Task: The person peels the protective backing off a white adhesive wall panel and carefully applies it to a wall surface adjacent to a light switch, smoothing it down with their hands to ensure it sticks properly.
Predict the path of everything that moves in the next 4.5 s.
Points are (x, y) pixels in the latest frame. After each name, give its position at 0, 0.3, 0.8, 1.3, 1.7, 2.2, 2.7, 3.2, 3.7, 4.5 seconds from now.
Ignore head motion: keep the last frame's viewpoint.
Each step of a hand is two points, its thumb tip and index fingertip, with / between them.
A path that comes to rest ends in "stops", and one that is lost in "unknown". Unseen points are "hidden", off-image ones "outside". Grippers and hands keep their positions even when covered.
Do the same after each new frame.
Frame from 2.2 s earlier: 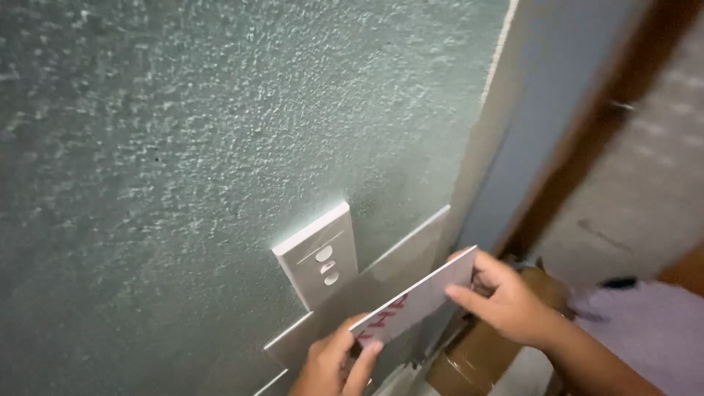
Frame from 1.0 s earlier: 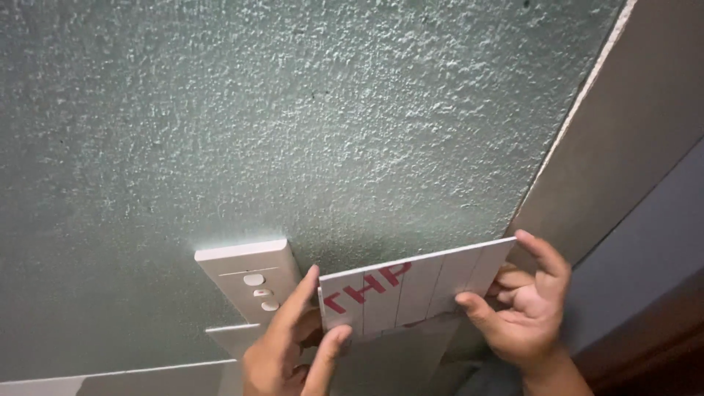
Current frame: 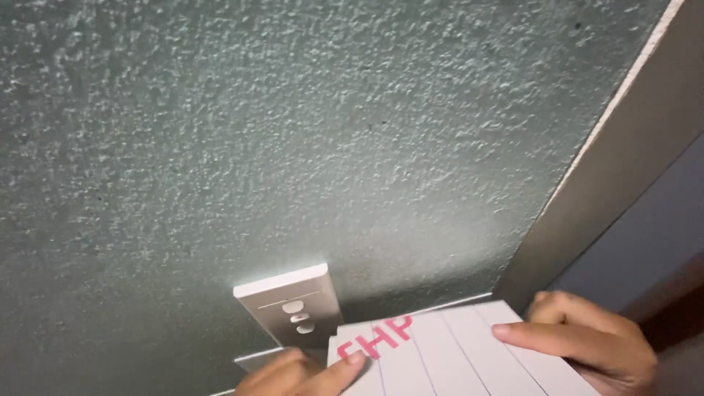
white adhesive wall panel: hidden (475, 349) (458, 268) (442, 291) (425, 282) (346, 394) outside outside outside (495, 305)
white adhesive wall panel: (440, 358) (466, 359) (459, 365) (473, 365) (465, 357) outside outside outside outside hidden
left hand: (352, 369)/(366, 366) (352, 374)/(366, 353) (384, 369)/(388, 360) (423, 374)/(417, 366) (401, 369)/(402, 368) outside outside outside outside (420, 365)/(415, 352)
right hand: (537, 358)/(500, 324) (537, 337)/(527, 339) (508, 286)/(533, 253) (495, 285)/(511, 262) (490, 296)/(518, 240) outside/(427, 329) outside outside outside (554, 298)/(620, 249)

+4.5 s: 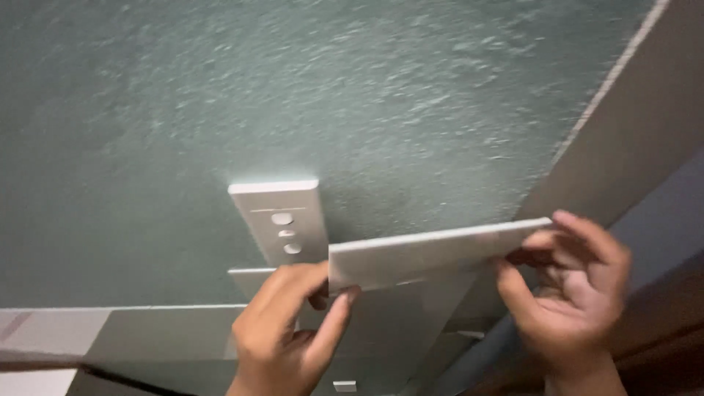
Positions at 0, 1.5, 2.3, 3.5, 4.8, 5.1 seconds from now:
white adhesive wall panel: (429, 253) (402, 237) (400, 229) stops
left hand: (343, 287)/(339, 273) (346, 259)/(324, 219) (346, 256)/(316, 224) (345, 259)/(332, 247) (366, 266)/(347, 260) (366, 259)/(377, 263)
right hand: (496, 265)/(563, 224) (466, 246)/(485, 210) (458, 238)/(476, 237) (462, 236)/(474, 240) stops

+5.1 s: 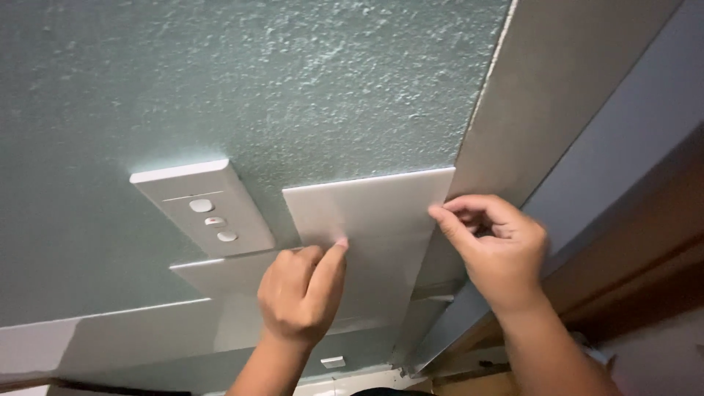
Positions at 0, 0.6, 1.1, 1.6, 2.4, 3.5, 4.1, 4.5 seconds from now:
white adhesive wall panel: (368, 208) (363, 206) (373, 223) (362, 264) (375, 282) (390, 211) (370, 206) (369, 210)
left hand: (330, 241)/(342, 245) (357, 238)/(381, 217) (361, 266)/(376, 238) (329, 287)/(332, 274) (308, 299)/(349, 271) (314, 274)/(297, 241) (329, 239)/(329, 227) (322, 237)/(327, 228)
right hand: (437, 208)/(446, 208) (434, 211)/(441, 210) (455, 246)/(476, 218) (449, 244)/(473, 196) (453, 226)/(451, 207) (436, 227)/(498, 181) (436, 208)/(455, 202) (437, 207)/(449, 214)

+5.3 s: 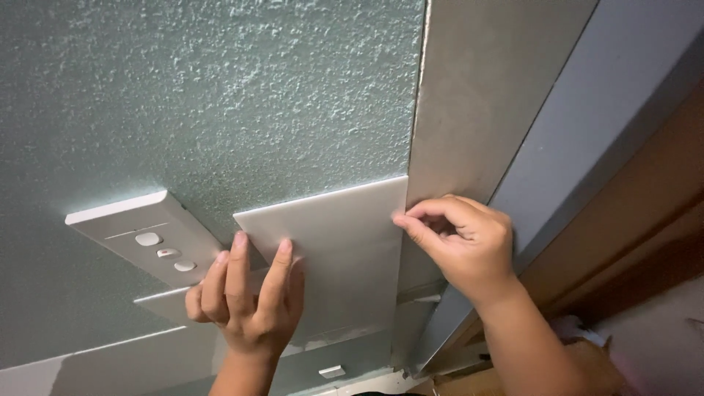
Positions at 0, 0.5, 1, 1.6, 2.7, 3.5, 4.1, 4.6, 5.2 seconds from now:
left hand: (294, 256)/(289, 245) (293, 258)/(289, 247) (281, 259)/(291, 249) (285, 254)/(293, 249) (281, 260)/(303, 254) (301, 282)/(301, 258) (286, 259)/(303, 246) (282, 273)/(311, 249) (289, 266)/(303, 247)
right hand: (396, 216)/(410, 222) (397, 218)/(409, 221) (400, 226)/(410, 224) (402, 233)/(410, 227) (398, 234)/(409, 226) (400, 232)/(412, 226) (398, 233)/(409, 228) (399, 237)/(405, 230) (395, 232)/(402, 226)

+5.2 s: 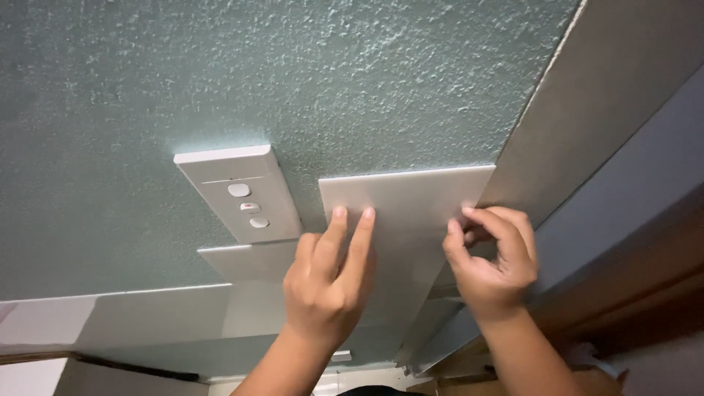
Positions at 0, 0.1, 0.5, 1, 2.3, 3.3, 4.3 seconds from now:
left hand: (353, 233)/(371, 217) (354, 232)/(369, 215) (355, 215)/(370, 215) (355, 230)/(377, 217) (382, 222)/(419, 201) (398, 223)/(414, 210) (346, 234)/(362, 230)
right hand: (456, 219)/(466, 213) (455, 219)/(466, 212) (452, 223)/(469, 216) (456, 228)/(486, 194) (458, 220)/(466, 193) (477, 204)/(487, 198) (472, 195)/(481, 197)

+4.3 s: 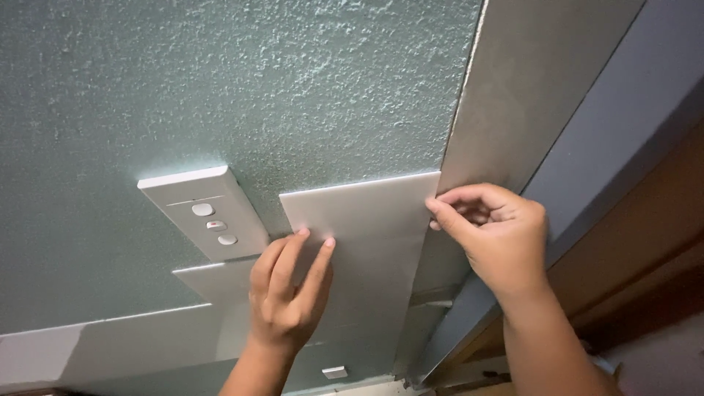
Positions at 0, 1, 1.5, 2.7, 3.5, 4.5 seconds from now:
left hand: (315, 247)/(329, 243) (319, 249)/(319, 243) (316, 249)/(319, 243) (321, 272)/(309, 247) (370, 265)/(348, 226) (371, 237)/(377, 215)
right hand: (431, 203)/(439, 203) (430, 204)/(438, 206) (431, 204)/(439, 206) (428, 214)/(442, 208) (435, 220)/(434, 220) (437, 236)/(437, 224)

